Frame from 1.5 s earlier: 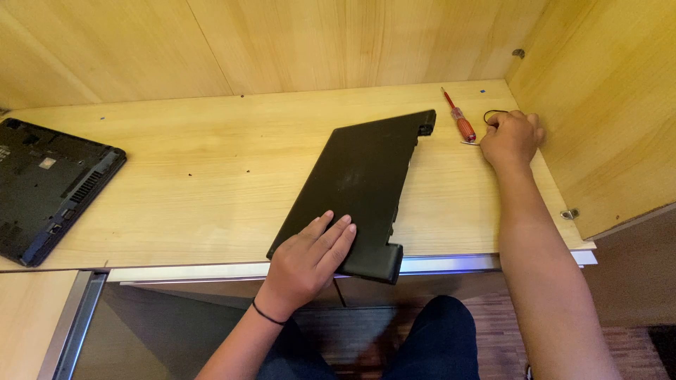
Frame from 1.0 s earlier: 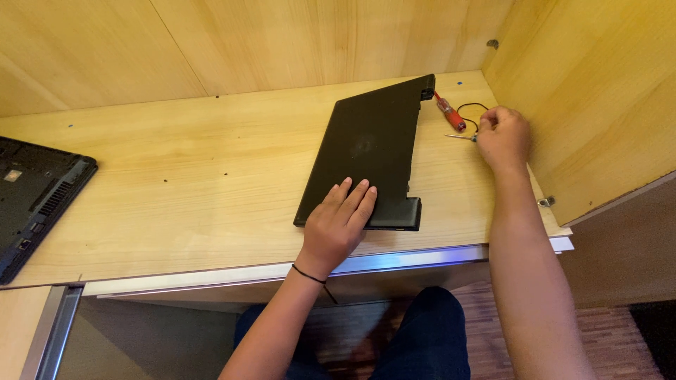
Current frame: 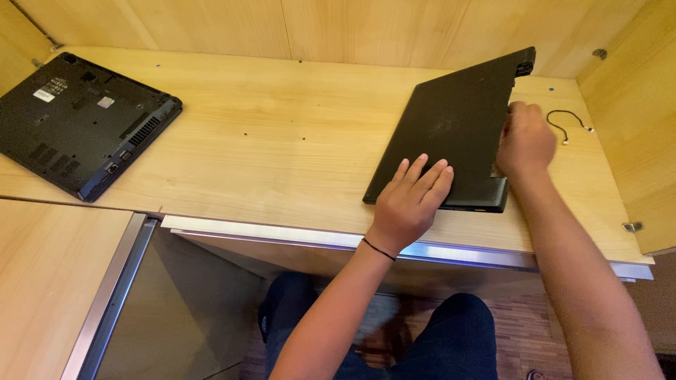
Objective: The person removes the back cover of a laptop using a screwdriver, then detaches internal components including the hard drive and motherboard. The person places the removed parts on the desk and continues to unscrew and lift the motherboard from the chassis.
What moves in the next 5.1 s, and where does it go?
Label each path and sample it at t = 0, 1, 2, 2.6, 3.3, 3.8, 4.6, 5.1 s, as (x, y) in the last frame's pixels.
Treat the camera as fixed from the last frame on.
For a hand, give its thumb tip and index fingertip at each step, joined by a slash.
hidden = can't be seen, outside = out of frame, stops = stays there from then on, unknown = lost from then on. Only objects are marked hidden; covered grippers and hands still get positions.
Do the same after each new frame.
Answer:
black laptop display lid: (452, 135) (439, 109) (486, 145) (505, 153) (533, 155) (555, 132) (565, 132) (565, 132)
red screwdriver: hidden hidden (373, 134) (373, 134) (373, 134) (373, 134) (373, 134) (408, 113)
left hand: (441, 182)/(451, 173) (389, 170)/(401, 158) (423, 155)/(423, 129) (455, 173)/(448, 146) (485, 177)/(451, 148) (502, 164)/(501, 163) (322, 129)/(325, 119) (319, 133)/(318, 134)
right hand: (509, 122)/(511, 115) (426, 144)/(429, 126) (513, 189)/(525, 146) (520, 228)/(533, 210) (522, 228)/(529, 214) (560, 199)/(573, 174) (459, 160)/(441, 143) (405, 132)/(413, 117)

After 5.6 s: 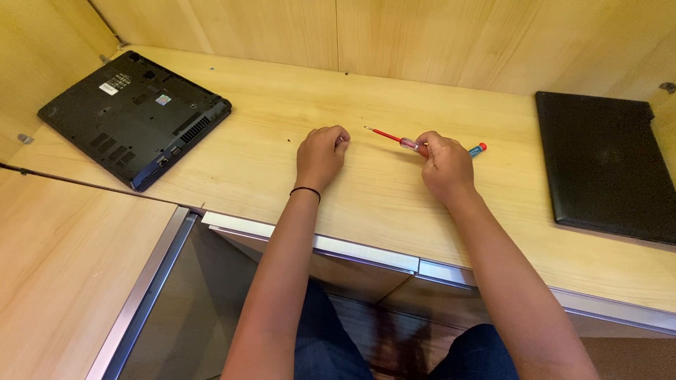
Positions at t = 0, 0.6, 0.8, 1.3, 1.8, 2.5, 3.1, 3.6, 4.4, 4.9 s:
red screwdriver: (408, 144) (394, 150) (393, 153) (405, 141) (386, 147) (374, 146) (400, 137) (429, 136) (451, 138) (462, 130)
tiny black screw: (365, 127) (342, 142) hidden hidden hidden hidden hidden hidden hidden hidden
left hand: (344, 146)/(346, 144) (336, 139)/(339, 131) (319, 133)/(320, 124) (274, 138)/(273, 130) (255, 143)/(253, 136) (225, 149)/(237, 134) (252, 138)/(259, 129) (307, 143)/(309, 135) (422, 133)/(440, 131) (398, 127)/(412, 117)
right hand: (435, 151)/(419, 147) (419, 152)/(404, 150) (419, 154)/(404, 153) (430, 144)/(418, 142) (399, 151)/(391, 147) (376, 157)/(373, 148) (398, 155)/(395, 142) (435, 148)/(438, 138) (466, 144)/(466, 133) (475, 142)/(471, 126)

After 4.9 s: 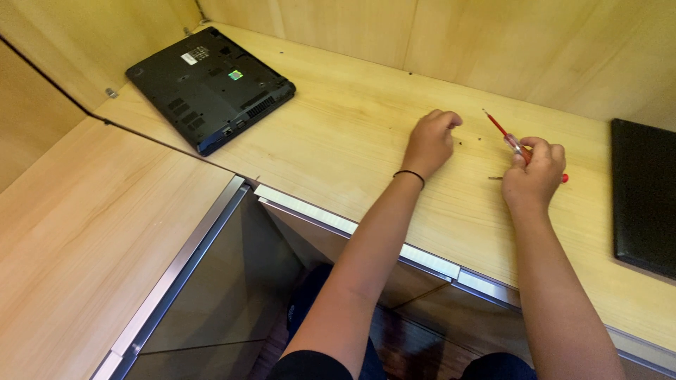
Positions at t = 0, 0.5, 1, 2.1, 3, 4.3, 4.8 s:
red screwdriver: (512, 142) (508, 159) (502, 157) (487, 154) (483, 158) (508, 153) (518, 160)
left hand: (443, 133)/(459, 126) (439, 152)/(447, 152) (436, 150)/(449, 142) (417, 137)/(427, 130) (422, 140)/(429, 135) (445, 135)/(446, 136) (426, 105)/(425, 107)
right hand: (523, 161)/(521, 144) (517, 174)/(516, 162) (513, 174)/(510, 160) (498, 171)/(495, 154) (500, 161)/(493, 160) (525, 160)/(517, 158) (524, 174)/(533, 165)

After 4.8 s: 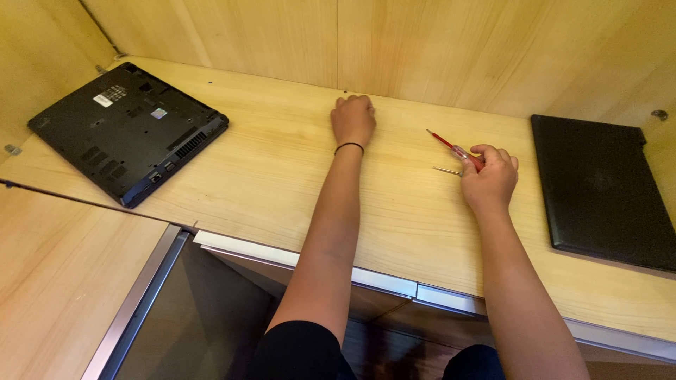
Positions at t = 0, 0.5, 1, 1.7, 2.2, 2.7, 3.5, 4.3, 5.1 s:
black laptop with stickers on its underside: (129, 130) (129, 130) (129, 130) (184, 116) (187, 116) (296, 122) (346, 170) (284, 180) (269, 152)
red screwdriver: (458, 152) (467, 141) (476, 126) (507, 121) (507, 121) (507, 121) (507, 121) (507, 121) (363, 97)
small blue screwdriver with red cap: (456, 173) (456, 173) (456, 173) (456, 173) (456, 173) (456, 173) (456, 173) (456, 173) (372, 127)
left hand: (369, 110)/(369, 113) (346, 108)/(344, 97) (255, 189)/(264, 175) (211, 197)/(191, 165) (205, 183)/(187, 160) (332, 222)/(341, 195) (245, 233)/(263, 218) (281, 180)/(291, 165) (369, 131)/(377, 117)
right hand: (468, 163)/(473, 154) (482, 158)/(485, 146) (502, 147)/(494, 138) (281, 140)/(283, 111) (283, 116)/(289, 98) (381, 111)/(393, 105) (458, 171)/(457, 150) (414, 199)/(448, 174) (394, 189)/(433, 164)

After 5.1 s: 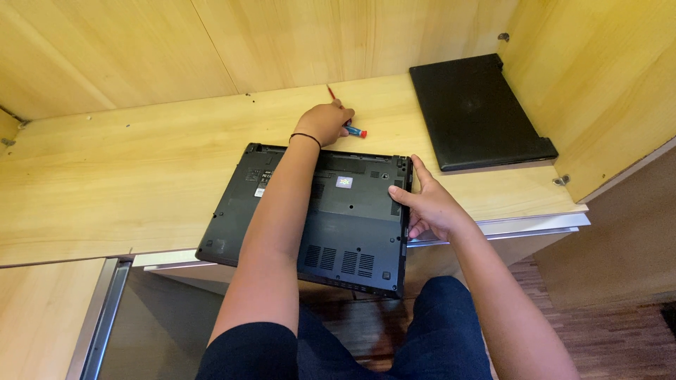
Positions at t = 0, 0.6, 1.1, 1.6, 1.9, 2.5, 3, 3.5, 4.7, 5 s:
black laptop with stickers on its underside: (312, 216) (332, 203) (351, 199) (360, 179) (367, 147) (369, 146) (362, 146) (357, 146) (353, 144) (372, 148)
red screwdriver: (338, 103) (254, 128) (182, 148) (139, 145) stops
small blue screwdriver with red cap: (352, 131) (239, 123) (201, 162) (186, 167) stops
left hand: (344, 132)/(349, 116) (237, 131)/(231, 126) (200, 172)/(195, 164) (250, 187)/(243, 163) (250, 171)/(252, 162) (226, 182)/(250, 170) (254, 178)/(257, 179) (255, 178)/(255, 185) (244, 183)/(249, 197) (258, 188)/(258, 193)
right hand: (389, 191)/(417, 158) (404, 168)/(415, 155) (415, 173)/(422, 172) (443, 155)/(448, 139) (463, 142)/(474, 107) (474, 131)/(474, 116) (493, 137)/(473, 120) (487, 159)/(468, 142) (487, 158)/(474, 141) (489, 167)/(483, 146)

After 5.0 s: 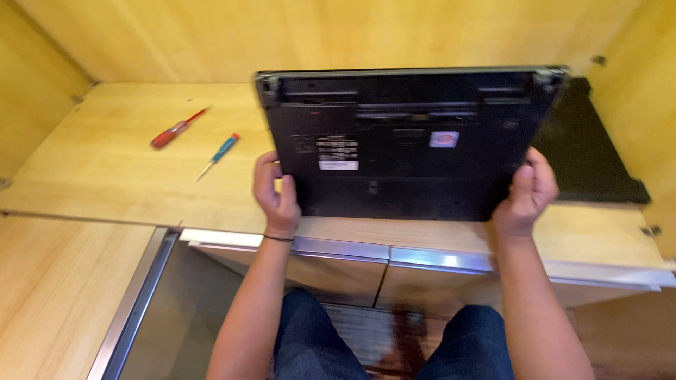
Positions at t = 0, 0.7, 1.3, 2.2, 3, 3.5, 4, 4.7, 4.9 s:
black laptop with stickers on its underside: (401, 146) (399, 141) (389, 161) (402, 147) (387, 175) stops
red screwdriver: (179, 128) (179, 128) (179, 128) (179, 128) (179, 128) (179, 125) (170, 130) (402, 191) (393, 158)
left hand: (286, 175)/(286, 181) (292, 172)/(287, 155) (310, 169)/(301, 149) (302, 169)/(281, 145) (302, 174)/(299, 155) (165, 146)/(150, 122) (166, 142)/(164, 131) (379, 214)/(368, 163) (317, 176)/(322, 161)
right hand: (526, 170)/(521, 149) (510, 164)/(518, 152) (478, 176)/(486, 177) (487, 180)/(514, 151) (469, 191)/(484, 171) (486, 181)/(484, 167) (481, 182)/(480, 169) (376, 200)/(429, 138) (383, 153)/(406, 117)

